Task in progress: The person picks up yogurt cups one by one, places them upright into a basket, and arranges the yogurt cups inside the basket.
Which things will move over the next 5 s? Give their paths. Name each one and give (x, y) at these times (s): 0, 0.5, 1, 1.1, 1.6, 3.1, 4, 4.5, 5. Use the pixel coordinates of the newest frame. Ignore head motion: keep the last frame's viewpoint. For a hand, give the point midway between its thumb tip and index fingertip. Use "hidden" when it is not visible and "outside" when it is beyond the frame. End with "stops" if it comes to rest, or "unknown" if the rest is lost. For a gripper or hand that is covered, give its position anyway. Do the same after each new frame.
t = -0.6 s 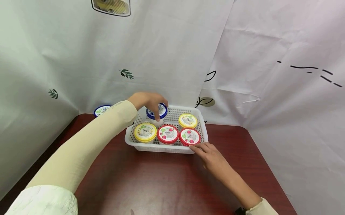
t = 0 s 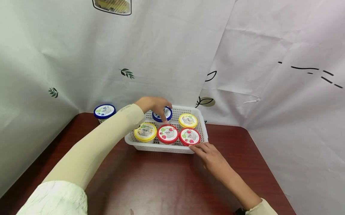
left hand: (167, 116) (170, 116) (171, 117) (171, 117) (173, 118) (164, 118) (154, 118) (146, 116) (138, 112)

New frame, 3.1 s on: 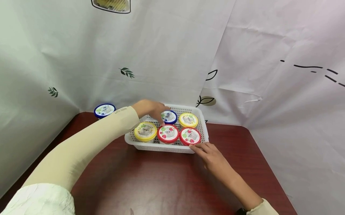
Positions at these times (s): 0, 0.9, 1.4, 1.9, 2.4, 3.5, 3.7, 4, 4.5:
yogurt cup with blue lid: (105, 112) (105, 112) (105, 112) (105, 112) (105, 112) (107, 116) (107, 116) (108, 116) (108, 120)
left hand: (164, 118) (154, 117) (147, 115) (138, 112) (124, 110) (109, 112) (108, 112) (107, 113) (109, 117)

